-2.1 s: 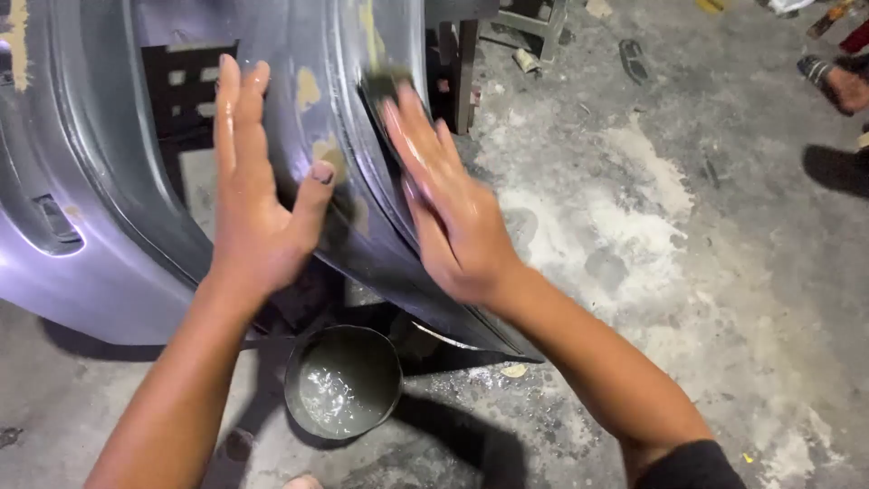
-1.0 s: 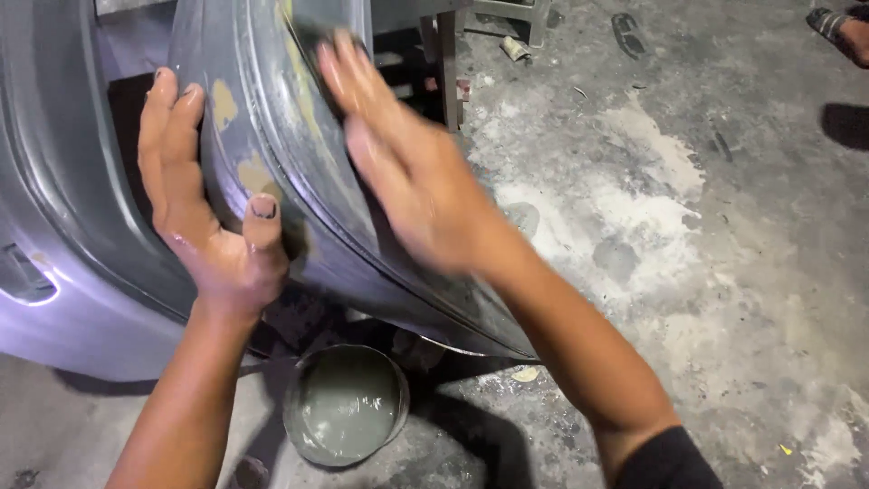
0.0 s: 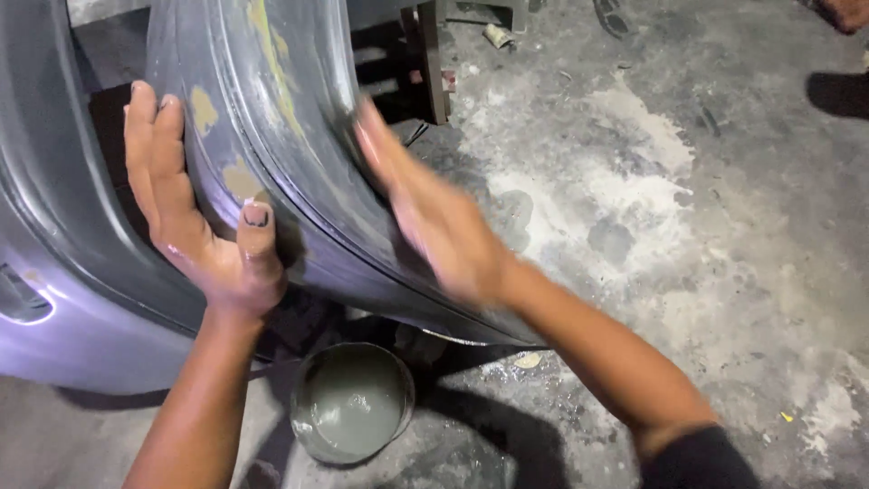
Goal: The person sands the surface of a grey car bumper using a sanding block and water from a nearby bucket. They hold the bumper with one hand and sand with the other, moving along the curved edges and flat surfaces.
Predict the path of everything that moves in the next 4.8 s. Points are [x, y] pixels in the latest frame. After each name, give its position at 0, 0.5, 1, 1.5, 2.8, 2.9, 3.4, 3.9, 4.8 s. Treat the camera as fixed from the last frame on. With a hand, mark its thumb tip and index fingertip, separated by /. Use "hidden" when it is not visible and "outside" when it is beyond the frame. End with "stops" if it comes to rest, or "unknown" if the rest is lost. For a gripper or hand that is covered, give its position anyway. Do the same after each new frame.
dark sanding block: [364, 143] [350, 134] [366, 95] [366, 103] [382, 128] [422, 212] [419, 190] [379, 196] [317, 152]
left hand: [249, 207]/[170, 105] [256, 207]/[172, 101] [253, 204]/[170, 99] [251, 199]/[170, 101] [290, 181]/[175, 72] [294, 173]/[177, 68] [265, 161]/[183, 62] [262, 156]/[187, 61] [206, 164]/[175, 58]
right hand: [386, 153]/[362, 97] [385, 210]/[354, 140] [378, 164]/[343, 101] [384, 165]/[346, 110] [379, 193]/[355, 132] [409, 271]/[397, 213] [413, 254]/[381, 193] [379, 266]/[339, 202] [360, 190]/[301, 135]

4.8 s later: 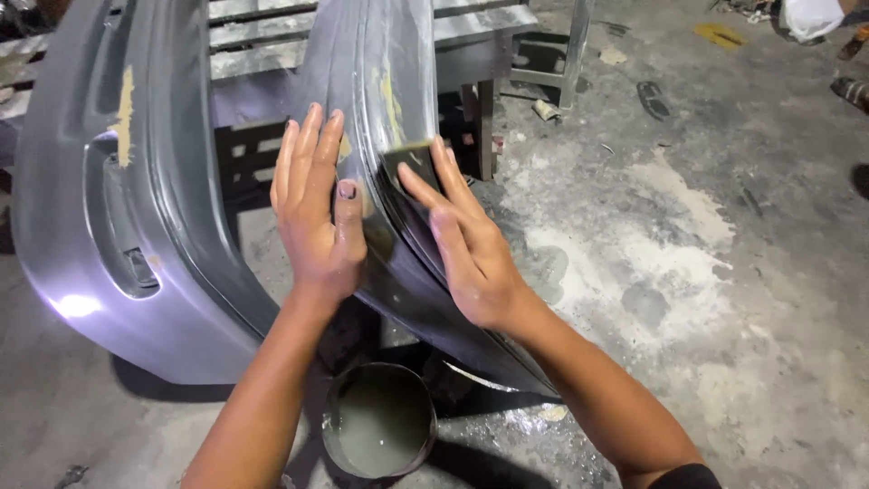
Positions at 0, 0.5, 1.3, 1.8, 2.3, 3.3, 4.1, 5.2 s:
dark sanding block: [414, 179] [420, 198] [410, 173] [405, 177] [475, 233] [488, 226] [461, 206] [445, 172]
left hand: [346, 178]/[338, 113] [355, 183]/[339, 115] [374, 191]/[343, 125] [373, 200]/[340, 128] [394, 194]/[358, 126] [391, 192]/[357, 126] [386, 183]/[347, 117] [387, 199]/[352, 134]
right hand: [440, 209]/[405, 167] [451, 223]/[409, 183] [430, 196]/[398, 158] [426, 201]/[392, 163] [451, 262]/[453, 226] [459, 226]/[466, 217] [420, 200]/[430, 193] [397, 171]/[450, 109]

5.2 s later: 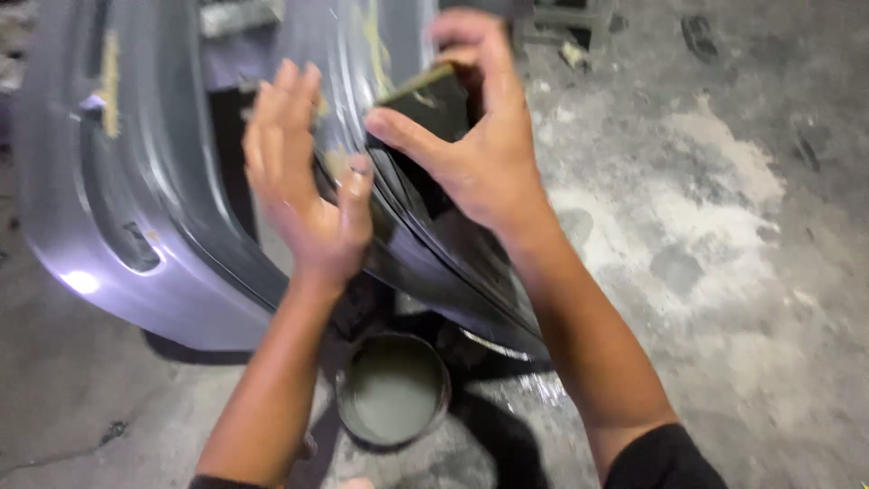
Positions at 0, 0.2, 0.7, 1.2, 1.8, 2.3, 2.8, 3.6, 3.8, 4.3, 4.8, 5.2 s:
dark sanding block: [428, 122] [420, 151] [451, 173] [505, 247] [523, 249] [481, 196] [445, 158] [519, 252] [481, 192] [482, 244] [495, 264] [405, 149]
left hand: [357, 159]/[311, 77] [346, 155]/[301, 71] [344, 148]/[298, 66] [348, 140]/[302, 60] [371, 150]/[324, 63] [370, 152]/[311, 68] [355, 151]/[309, 72] [352, 138]/[308, 59] [358, 138]/[305, 59] [350, 136]/[304, 54] [314, 146]/[303, 54] [314, 149]/[307, 58]
right hand: [367, 123]/[431, 37] [398, 149]/[407, 66] [424, 192]/[413, 119] [482, 256]/[507, 174] [491, 268]/[524, 198] [448, 216]/[494, 122] [413, 174]/[466, 73] [493, 262]/[525, 203] [443, 203]/[481, 137] [460, 254]/[479, 171] [469, 285]/[487, 219] [387, 151]/[400, 49]

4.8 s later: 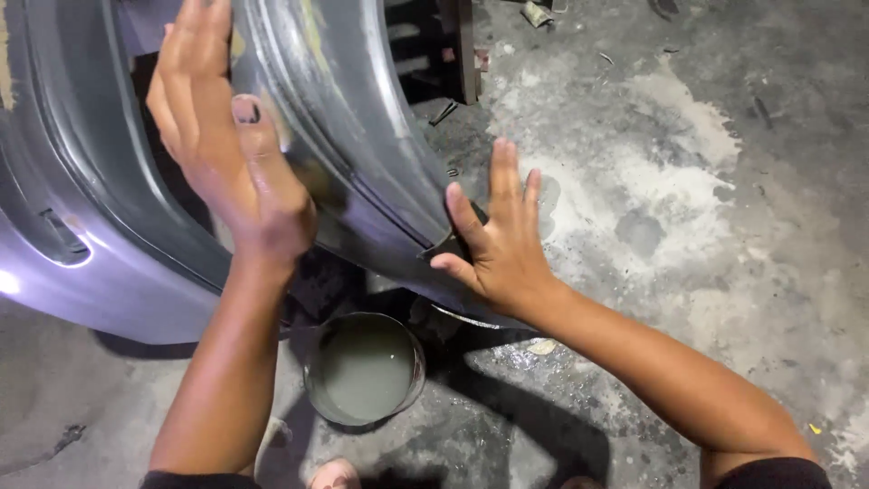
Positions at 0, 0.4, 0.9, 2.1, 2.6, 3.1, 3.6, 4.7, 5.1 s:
dark sanding block: [459, 239] [351, 118] [436, 262] [480, 256] [491, 241] [476, 216] [392, 79] [467, 219] [396, 92]
left hand: [239, 114]/[219, 6] [238, 118]/[225, 11] [253, 123]/[228, 22] [264, 112]/[231, 18] [281, 99]/[226, 9] [294, 103]/[226, 9] [301, 108]/[214, 22] [301, 98]/[213, 16] [302, 108]/[214, 19]
right hand: [434, 262]/[447, 192] [330, 120]/[338, 2] [332, 148]/[353, 20] [446, 317]/[468, 262] [496, 282]/[481, 244] [473, 262]/[455, 217] [393, 131]/[367, 75] [472, 249]/[453, 212] [405, 168]/[381, 102]

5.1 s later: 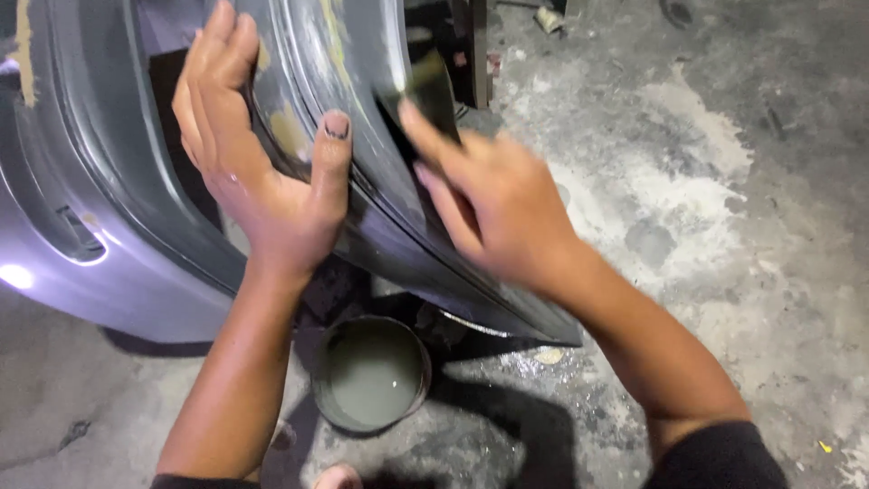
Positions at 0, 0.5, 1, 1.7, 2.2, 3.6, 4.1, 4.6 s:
dark sanding block: [421, 102] [406, 24] [403, 42] [485, 238] [524, 276] [522, 274] [440, 165] [542, 295]
right hand: [426, 177]/[405, 111] [392, 32]/[410, 58] [386, 47]/[382, 48] [492, 251]/[474, 233] [526, 274]/[508, 270] [518, 275]/[505, 267] [473, 200]/[432, 174] [533, 295]/[526, 289]

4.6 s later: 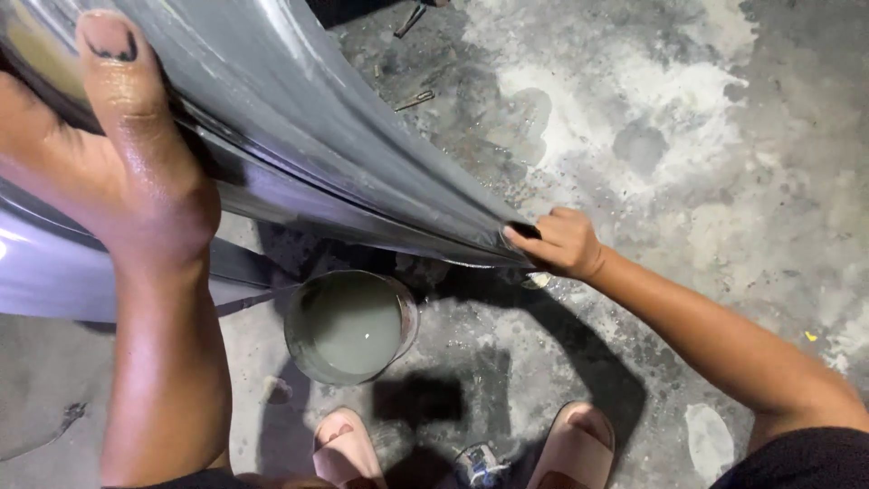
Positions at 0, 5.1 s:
right hand: [512, 235]/[503, 230] [521, 253]/[534, 214]

